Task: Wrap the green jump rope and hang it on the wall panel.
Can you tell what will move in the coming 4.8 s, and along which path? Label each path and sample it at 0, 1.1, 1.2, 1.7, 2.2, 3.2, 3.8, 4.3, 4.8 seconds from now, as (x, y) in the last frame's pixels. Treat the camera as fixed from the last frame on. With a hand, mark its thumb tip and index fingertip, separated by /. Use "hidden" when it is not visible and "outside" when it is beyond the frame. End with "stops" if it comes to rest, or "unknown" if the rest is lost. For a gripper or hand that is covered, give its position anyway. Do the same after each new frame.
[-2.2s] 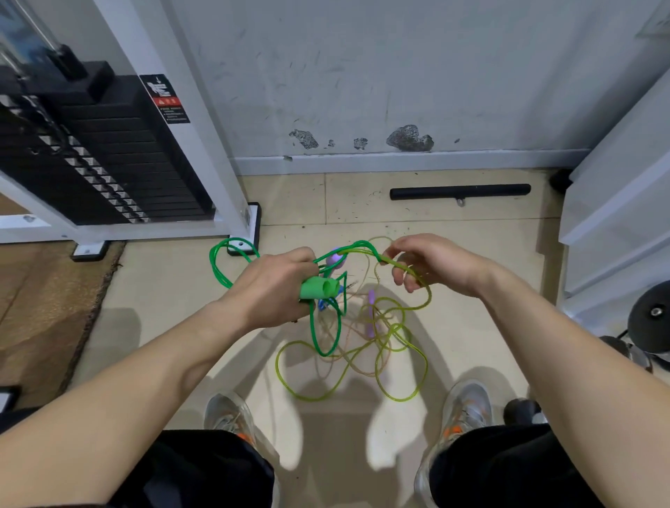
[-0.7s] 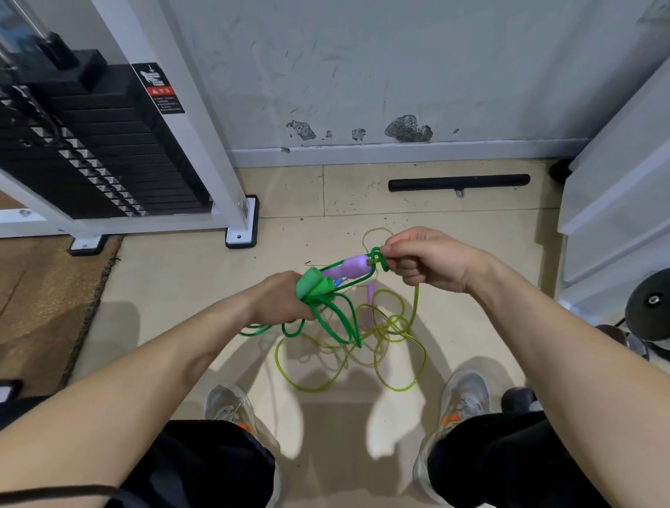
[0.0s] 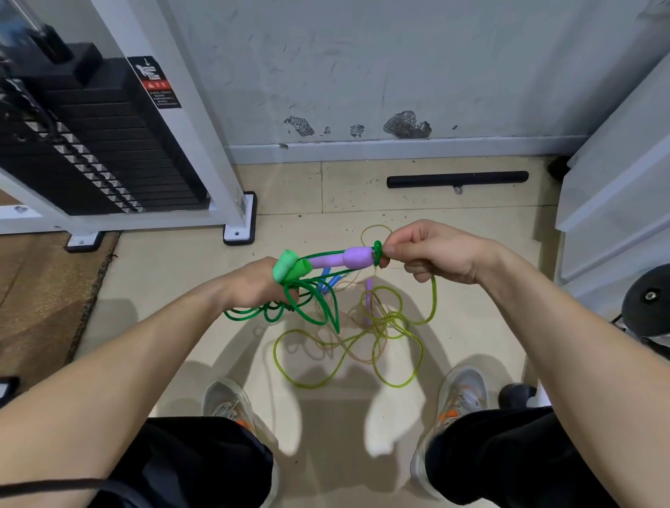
green jump rope: (296, 277) (302, 225) (305, 224) (324, 241) (305, 237) (278, 167) (314, 211) (242, 161) (240, 166)
yellow jump rope with purple handles: (377, 314) (373, 312) (369, 313) (361, 324) (367, 334) stops
left hand: (294, 301)/(284, 294) (322, 250)/(325, 235) (329, 247)/(330, 231) (353, 240)/(359, 238) (317, 259)/(306, 257) (273, 80)/(267, 104) (343, 225)/(325, 225) (260, 153)/(240, 159) (256, 159)/(239, 157)
right hand: (380, 256)/(386, 269) (401, 237)/(383, 243) (395, 240)/(377, 245) (353, 289)/(355, 281) (397, 245)/(401, 217) (297, 236)/(293, 247) (357, 213)/(366, 238) (381, 259)/(381, 252) (399, 292)/(396, 262)

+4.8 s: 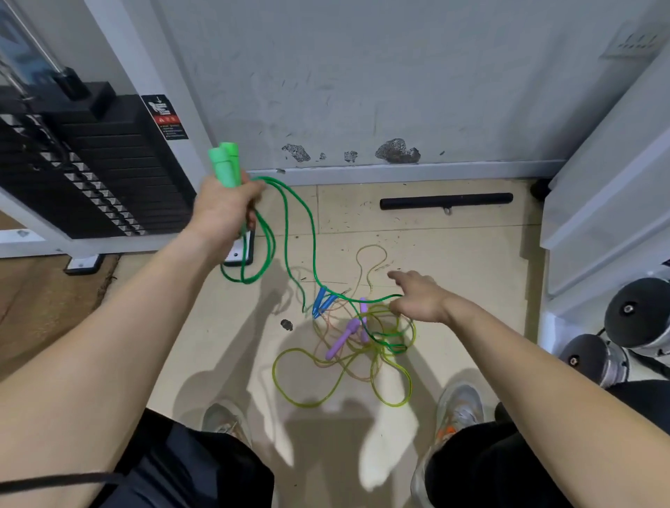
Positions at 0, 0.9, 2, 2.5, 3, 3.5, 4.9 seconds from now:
green jump rope: (246, 194) (300, 196) (319, 287) (347, 293) (346, 301) (358, 296) (324, 247)
left hand: (261, 187)/(246, 186) (323, 162)/(319, 175) (367, 261)/(361, 251) (352, 246)/(365, 260) (353, 246)/(365, 270) (349, 240)/(355, 259) (310, 201)/(319, 207)
right hand: (393, 308)/(390, 280) (308, 244)/(300, 241) (331, 247)/(354, 241) (356, 243)/(356, 240) (359, 247)/(364, 240) (364, 222)/(372, 236) (321, 266)/(306, 277)

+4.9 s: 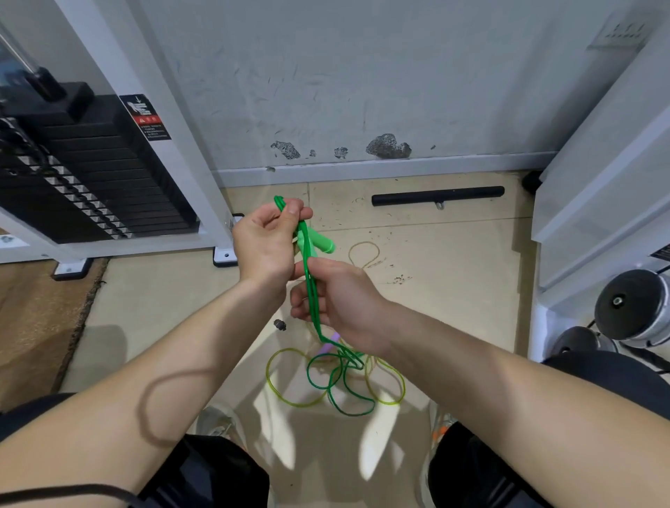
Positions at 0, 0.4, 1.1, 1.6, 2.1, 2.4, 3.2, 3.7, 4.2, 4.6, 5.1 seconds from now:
green jump rope: (309, 249) (314, 248) (311, 292) (313, 255) (311, 249) (310, 244) (317, 271) (325, 244) (315, 243) (308, 271) (313, 263)
left hand: (294, 202)/(303, 208) (278, 210)/(288, 213) (305, 243)/(313, 263) (294, 220)/(307, 226) (282, 218)/(294, 220) (278, 217)/(287, 218) (308, 226)/(321, 240) (298, 213)/(315, 219) (282, 215)/(290, 214) (298, 220)/(307, 234) (305, 220)/(318, 233)
right hand: (306, 268)/(291, 280) (296, 267)/(289, 319) (329, 261)/(341, 271) (308, 280)/(299, 290) (317, 262)/(312, 287) (304, 281)/(295, 315) (342, 254)/(334, 257) (329, 269)/(311, 278) (307, 275)/(307, 316) (332, 277)/(331, 274) (341, 254)/(338, 264)

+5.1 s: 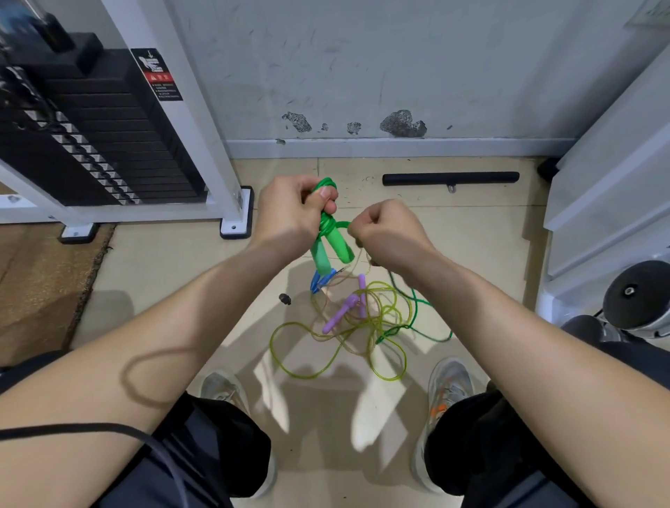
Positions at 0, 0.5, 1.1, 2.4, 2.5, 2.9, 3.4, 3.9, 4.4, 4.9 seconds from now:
green jump rope: (329, 234) (334, 207) (322, 239) (324, 212) (324, 211) (330, 216) (329, 185) (331, 220) (328, 216) (331, 190)
left hand: (323, 188)/(336, 203) (299, 172)/(313, 172) (311, 184)/(319, 195) (284, 176)/(301, 176) (283, 176)/(300, 176) (292, 182)/(309, 181) (286, 158)/(297, 153) (305, 172)/(312, 179) (303, 168)/(321, 175) (289, 161)/(303, 157)
right hand: (358, 226)/(353, 236) (328, 235)/(314, 265) (353, 260)/(351, 265) (347, 223)/(342, 191) (346, 221)/(340, 193) (344, 215)/(351, 205) (345, 207)/(345, 228) (341, 241)/(351, 252) (348, 222)/(360, 219) (362, 199)/(355, 203)

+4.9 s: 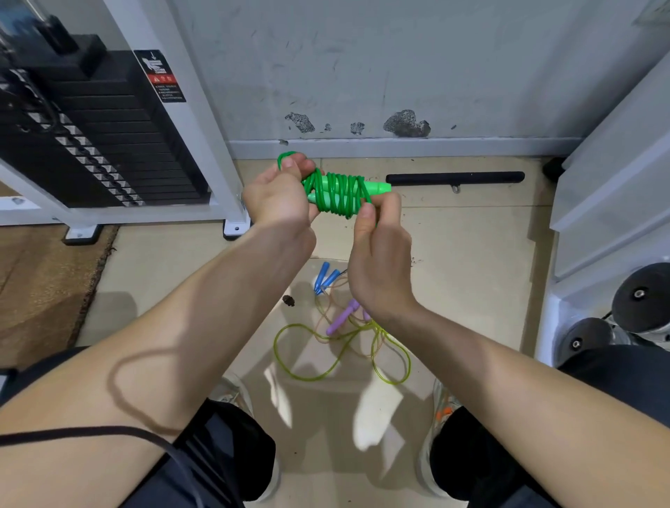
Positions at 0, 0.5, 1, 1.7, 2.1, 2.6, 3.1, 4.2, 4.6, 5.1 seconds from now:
green jump rope: (337, 193) (332, 189) (325, 233) (344, 217) (337, 201) (316, 183) (319, 196) (316, 204) (330, 200) (340, 205)
left hand: (294, 164)/(308, 160) (287, 159)/(297, 156) (303, 179)/(308, 189) (312, 170)/(332, 173) (296, 171)/(311, 167) (271, 166)/(276, 157) (272, 171)/(279, 166) (288, 151)/(295, 172) (334, 172)/(315, 178) (340, 176)/(318, 183)
right hand: (369, 203)/(361, 206) (344, 215)/(333, 256) (363, 257)/(356, 256) (361, 224)/(388, 220) (367, 201)/(369, 202) (357, 193)/(343, 210) (356, 199)/(371, 229) (358, 197)/(372, 229) (355, 184)/(362, 210) (366, 202)/(365, 213)

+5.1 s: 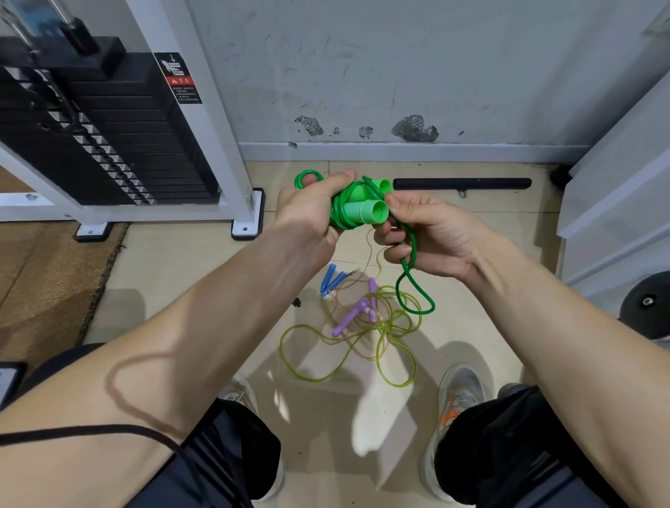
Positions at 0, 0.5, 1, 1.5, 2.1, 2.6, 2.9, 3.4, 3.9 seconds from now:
green jump rope: (356, 206) (361, 195) (363, 201) (359, 192) (364, 229) (362, 249) (355, 258) (357, 257) (346, 244)
left hand: (356, 178)/(332, 184) (375, 145)/(359, 174) (371, 173)/(372, 182) (374, 183)/(338, 157) (382, 260)/(380, 184) (364, 184)/(375, 198) (362, 188)/(370, 197) (366, 188)/(372, 195) (339, 173)/(343, 179)
right hand: (385, 203)/(382, 215) (377, 178)/(380, 192) (379, 188)/(387, 198) (373, 219)/(370, 219) (380, 235)/(378, 225) (377, 218)/(385, 203) (372, 216)/(378, 200) (424, 145)/(376, 184) (367, 186)/(383, 223)

